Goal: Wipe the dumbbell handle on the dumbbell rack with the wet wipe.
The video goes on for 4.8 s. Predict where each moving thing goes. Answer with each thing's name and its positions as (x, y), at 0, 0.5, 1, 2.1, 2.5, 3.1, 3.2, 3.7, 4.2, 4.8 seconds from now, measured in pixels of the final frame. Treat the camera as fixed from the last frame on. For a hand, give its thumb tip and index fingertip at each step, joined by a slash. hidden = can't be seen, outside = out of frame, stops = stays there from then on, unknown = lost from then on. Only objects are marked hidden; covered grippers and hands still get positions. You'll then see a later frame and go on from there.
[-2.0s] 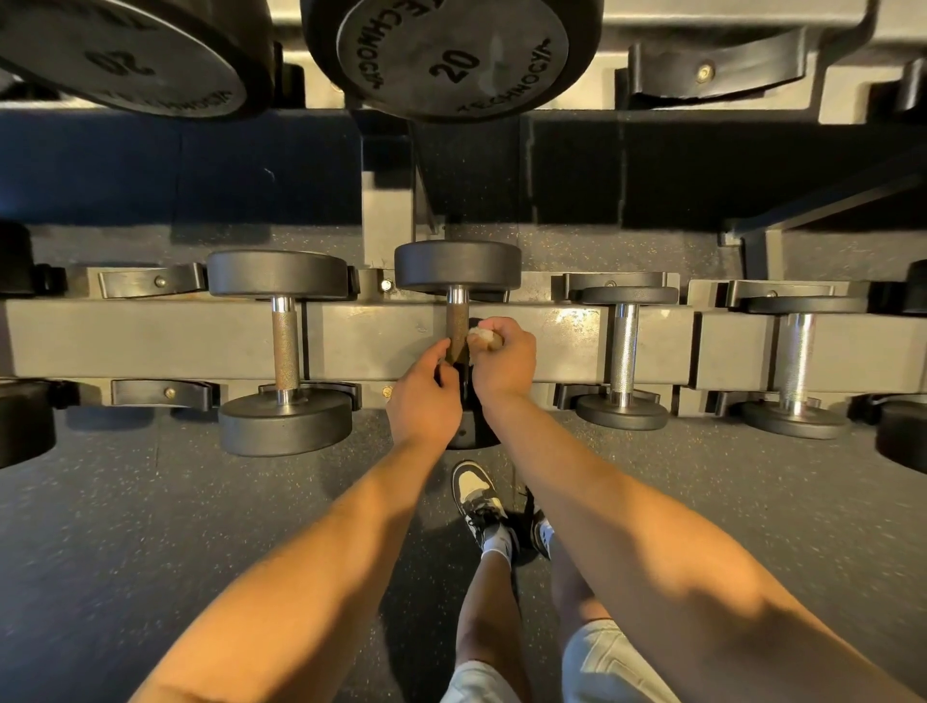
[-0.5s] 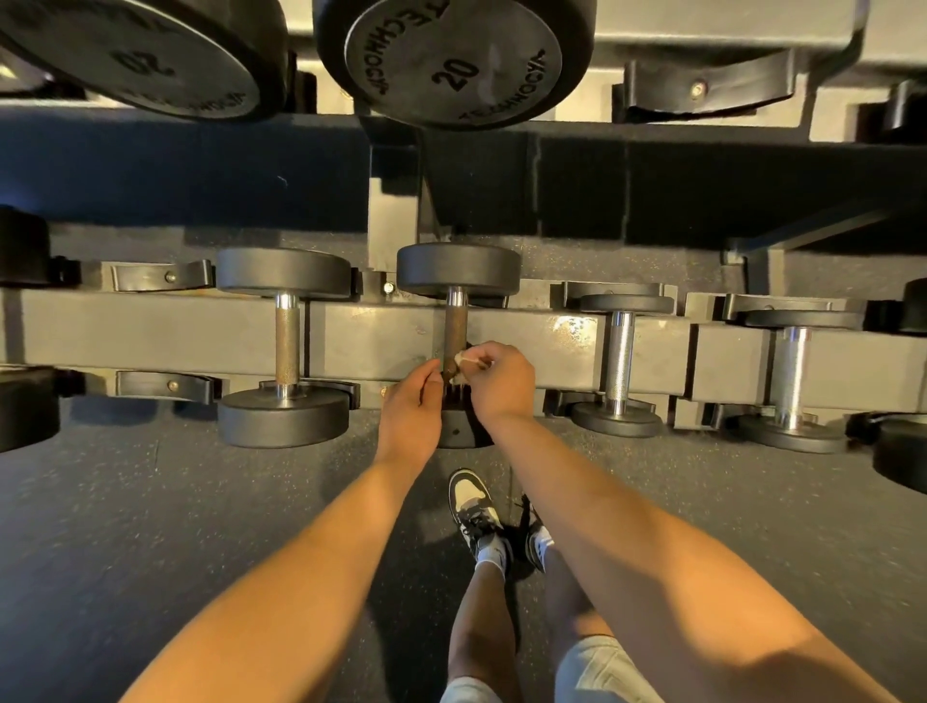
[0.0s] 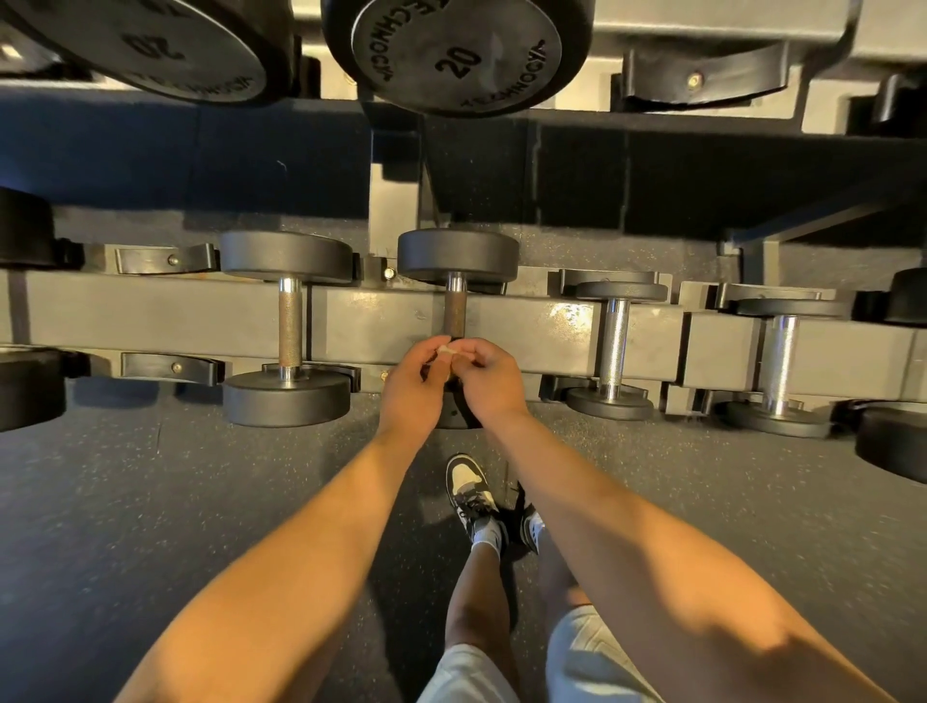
crumpled white wet wipe: (448, 351) (445, 365) (457, 365) (630, 399) (700, 403) (651, 361) (640, 358) (623, 334) (625, 332) (623, 350)
left hand: (443, 355)/(450, 341) (445, 358)/(439, 350) (446, 358)/(449, 351) (619, 365)/(624, 365) (677, 399)/(676, 392) (661, 359)/(656, 346) (630, 356)/(631, 342) (611, 340)/(616, 332) (627, 341)/(625, 330) (609, 342)/(619, 334)
right hand: (458, 359)/(445, 351) (474, 366)/(465, 353) (476, 367)/(467, 353) (657, 397)/(633, 385) (725, 394)/(723, 386) (674, 363)/(661, 355) (669, 355)/(653, 348) (640, 346)/(629, 334) (640, 350)/(628, 334) (636, 362)/(626, 348)

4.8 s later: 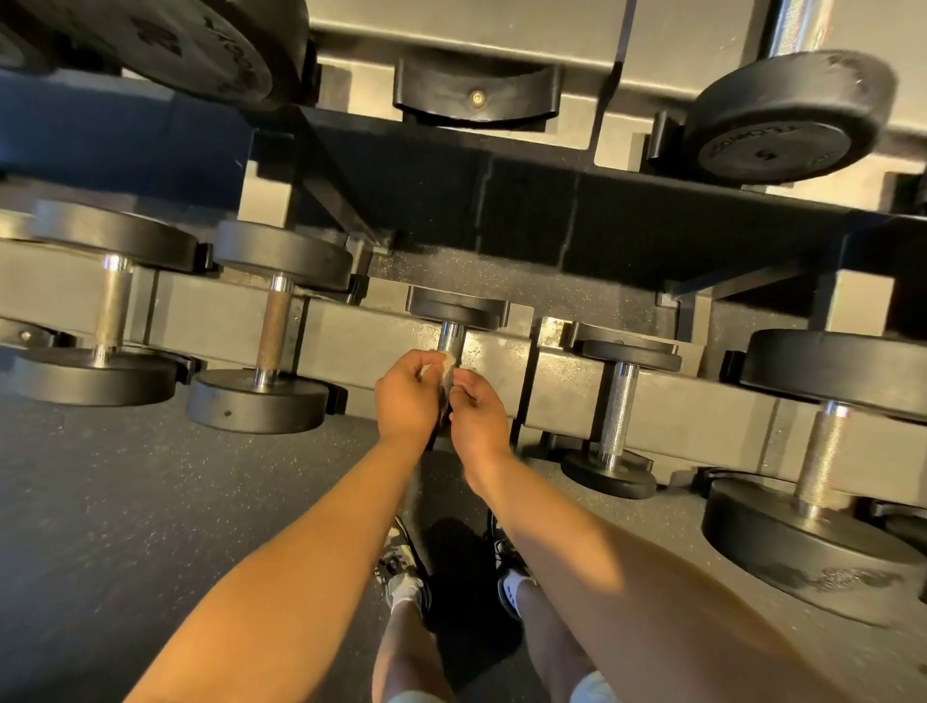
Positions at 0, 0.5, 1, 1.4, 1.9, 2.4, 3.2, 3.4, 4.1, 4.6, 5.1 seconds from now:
crumpled white wet wipe: (446, 375) (439, 395) (442, 401) (461, 374) (458, 356) (453, 343) (454, 355) (444, 382) (447, 398) (455, 362) (450, 378)
left hand: (433, 365)/(445, 358) (425, 397)/(436, 390) (424, 405)/(436, 400) (429, 380)/(430, 354) (427, 385)/(434, 365) (421, 383)/(431, 363) (425, 392)/(434, 371) (420, 399)/(430, 379) (423, 402)/(430, 381) (423, 400)/(431, 378) (406, 412)/(416, 395)
right hand: (456, 390)/(449, 373) (452, 400)/(452, 374) (443, 402)/(442, 378) (467, 371)/(466, 362) (457, 357)/(452, 344) (457, 341)/(444, 331) (455, 363)/(454, 351) (443, 382)/(442, 369) (452, 392)/(449, 378) (460, 372)/(459, 364) (451, 381)/(452, 364)

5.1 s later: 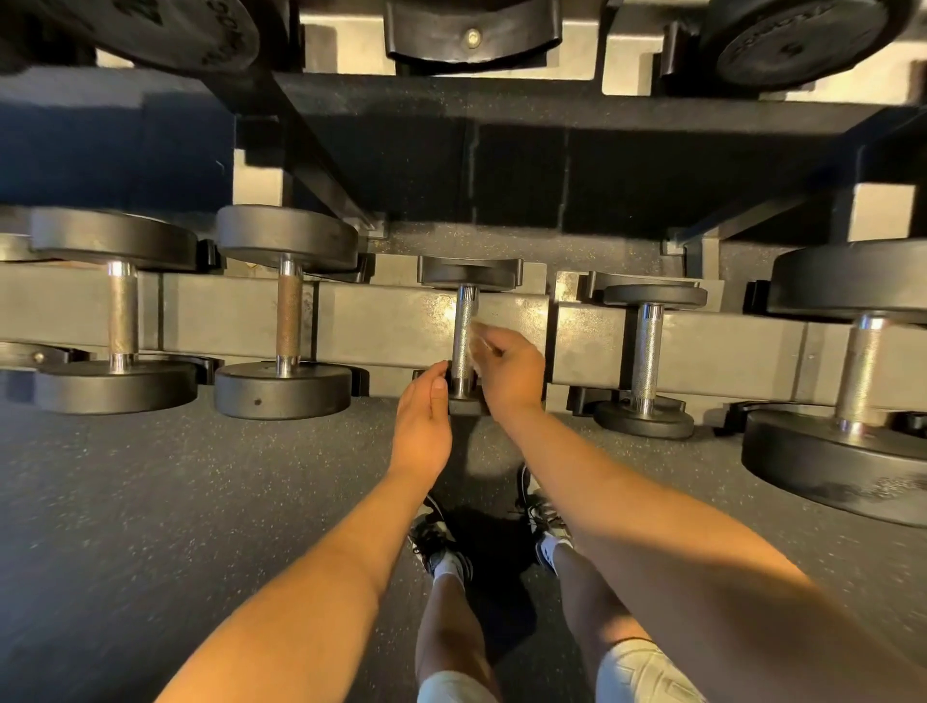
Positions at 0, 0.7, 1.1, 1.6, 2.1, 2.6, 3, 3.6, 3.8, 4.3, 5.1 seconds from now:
crumpled white wet wipe: (474, 342) (462, 353) (458, 312) (465, 297) (468, 350) (470, 373) (472, 347) (468, 327) (467, 314) (473, 327) (471, 358)
left hand: (434, 382)/(440, 365) (447, 338)/(453, 328) (458, 311)/(464, 297) (471, 311)/(472, 293) (461, 353)/(461, 340) (461, 375)/(467, 366) (461, 358)/(473, 341) (444, 363)/(450, 336) (442, 361)/(446, 340) (446, 361)/(448, 336) (443, 379)/(445, 354)
right hand: (475, 345)/(474, 328) (461, 356)/(452, 340) (479, 339)/(467, 317) (480, 340)/(474, 320) (482, 373)/(472, 345) (475, 379)/(470, 361) (479, 355)/(476, 333) (469, 352)/(464, 331) (473, 340)/(466, 316) (478, 346)/(474, 326) (473, 377)/(472, 361)

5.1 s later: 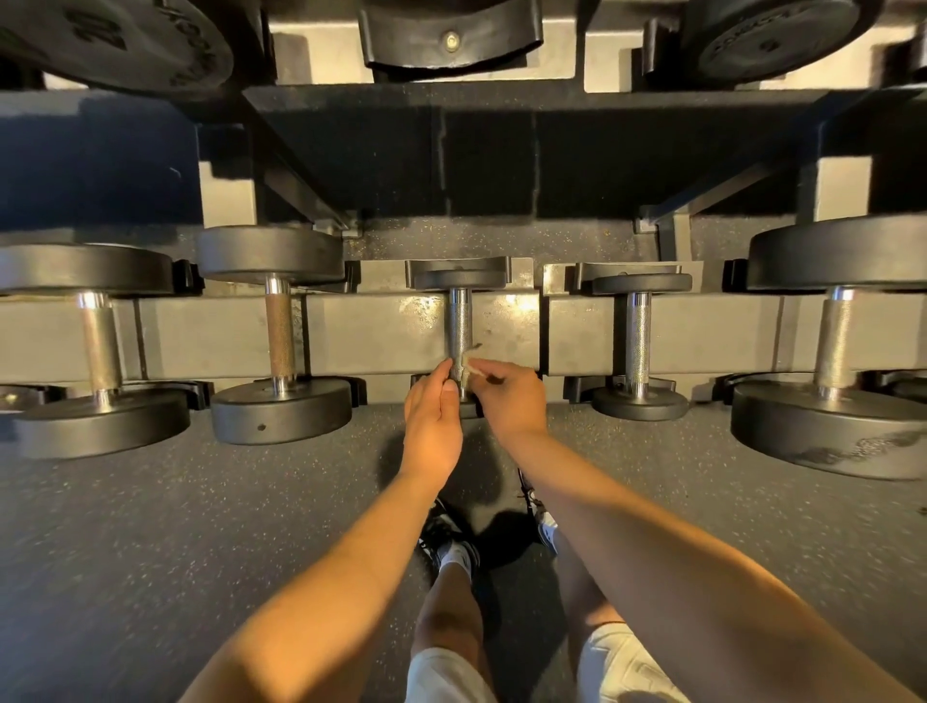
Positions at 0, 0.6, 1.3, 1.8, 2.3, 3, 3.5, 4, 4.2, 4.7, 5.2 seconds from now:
crumpled white wet wipe: (469, 361) (468, 366) (569, 363) (806, 128) outside outside outside outside outside outside outside
left hand: (445, 384)/(443, 358) (451, 381)/(452, 360) (543, 311)/(548, 310) (788, 122)/(791, 79) outside outside outside outside outside outside outside
right hand: (473, 379)/(471, 363) (477, 381)/(468, 366) (609, 363)/(582, 325) (881, 102)/(861, 62) outside outside outside outside outside outside outside

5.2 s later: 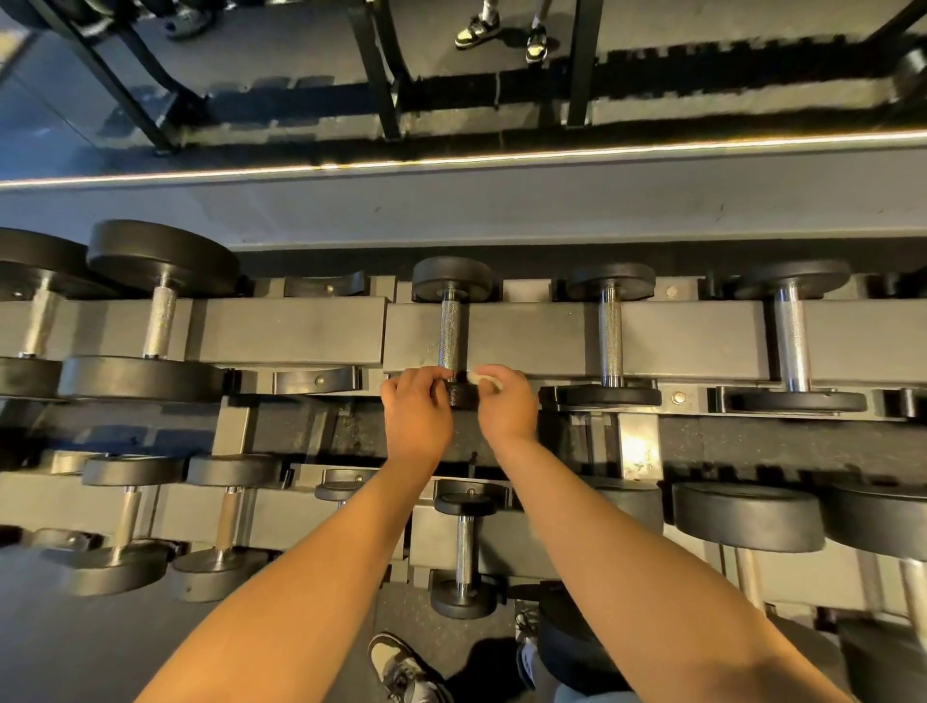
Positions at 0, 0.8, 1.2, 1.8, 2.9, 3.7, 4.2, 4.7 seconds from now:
crumpled white wet wipe: (484, 380) (454, 305) (450, 314) (459, 345) (433, 347) (440, 325) (445, 354) (446, 366)
left hand: (433, 383)/(444, 372) (437, 331)/(447, 318) (437, 330)/(447, 316) (434, 330)/(445, 317) (423, 338)/(426, 332) (434, 324)/(438, 317) (442, 357)/(448, 345) (444, 362)/(450, 356)
right hand: (486, 381)/(473, 371) (460, 306)/(454, 294) (460, 314)/(450, 302) (459, 345)/(449, 336) (469, 344)/(459, 328) (460, 339)/(465, 330) (482, 344)/(472, 343) (465, 353)/(457, 345)

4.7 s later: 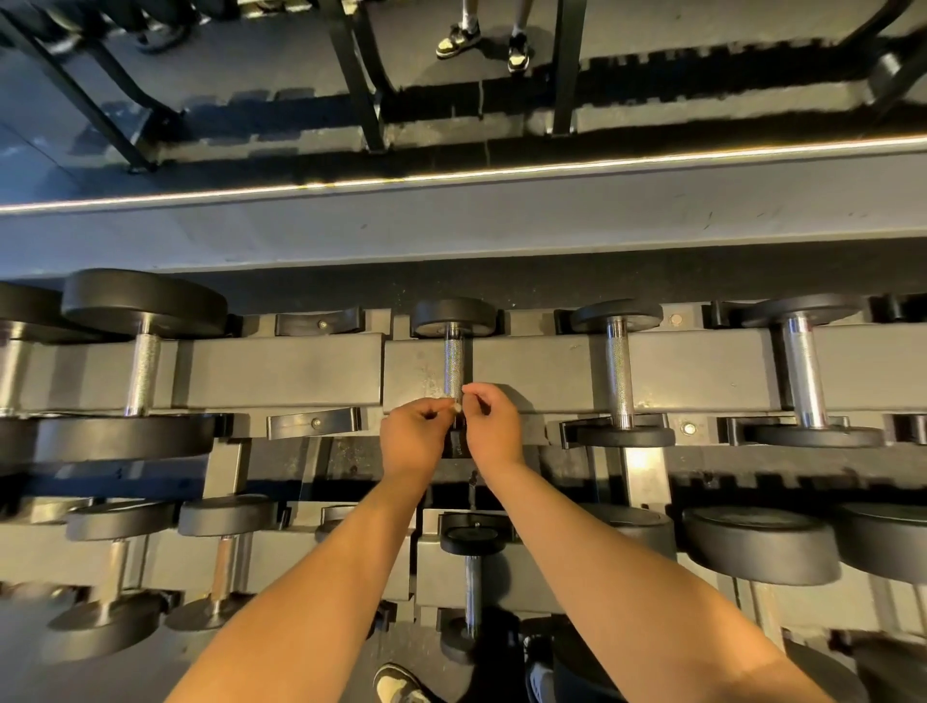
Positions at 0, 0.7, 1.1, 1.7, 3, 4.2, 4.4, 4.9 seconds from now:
crumpled white wet wipe: (450, 410) (469, 385) (473, 377) (460, 353) (461, 386) (437, 374) (425, 351) (454, 359)
left hand: (448, 406)/(455, 399) (444, 396)/(446, 374) (443, 396)/(442, 373) (444, 376)/(443, 354) (439, 373)/(441, 355) (437, 381)/(439, 370) (423, 358)/(430, 349) (446, 365)/(454, 351)
right hand: (470, 396)/(461, 387) (460, 386)/(456, 377) (473, 378)/(470, 365) (466, 355)/(458, 341) (459, 392)/(450, 377) (445, 376)/(431, 376) (461, 371)/(451, 369) (468, 379)/(461, 369)

